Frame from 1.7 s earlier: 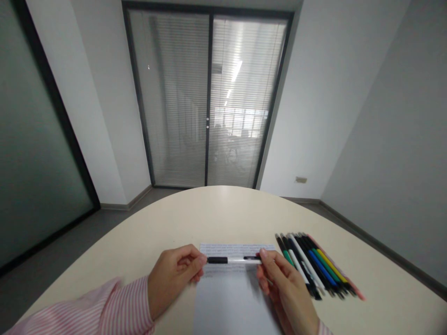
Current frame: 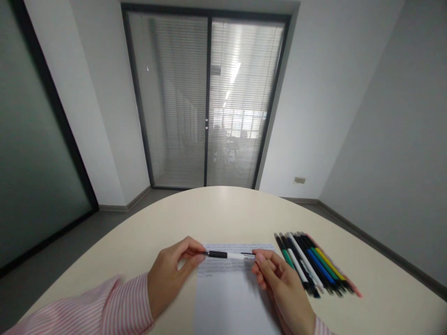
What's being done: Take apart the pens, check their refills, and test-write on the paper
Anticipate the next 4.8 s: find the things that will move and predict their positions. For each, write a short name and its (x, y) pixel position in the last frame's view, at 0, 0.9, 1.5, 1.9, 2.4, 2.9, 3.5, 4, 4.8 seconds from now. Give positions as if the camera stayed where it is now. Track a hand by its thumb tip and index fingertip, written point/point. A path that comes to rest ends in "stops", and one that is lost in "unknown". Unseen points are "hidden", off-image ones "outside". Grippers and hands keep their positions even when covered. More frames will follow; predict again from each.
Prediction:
silver pen tip cone: hidden hidden (205, 252) (202, 251) (200, 248) (204, 275) stops
small pen spring: hidden hidden hidden hidden hidden hidden hidden (204, 253) (214, 279)
left hand: (204, 254)/(205, 255) (203, 253)/(203, 262) (203, 251)/(202, 264) (205, 256)/(198, 253) (202, 251)/(191, 252) (198, 280)/(206, 277) (206, 264)/(207, 246) (202, 252)/(196, 255) (208, 285)/(212, 291)

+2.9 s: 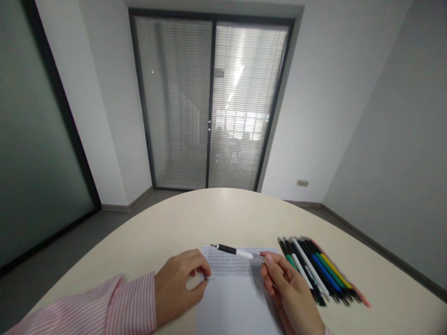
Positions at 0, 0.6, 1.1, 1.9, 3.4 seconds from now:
small pen spring: hidden hidden (208, 255) (218, 282) (216, 284)
left hand: (200, 283)/(208, 280) (209, 267)/(210, 248) (206, 254)/(199, 257) (211, 288)/(215, 295) (204, 248)/(209, 247)

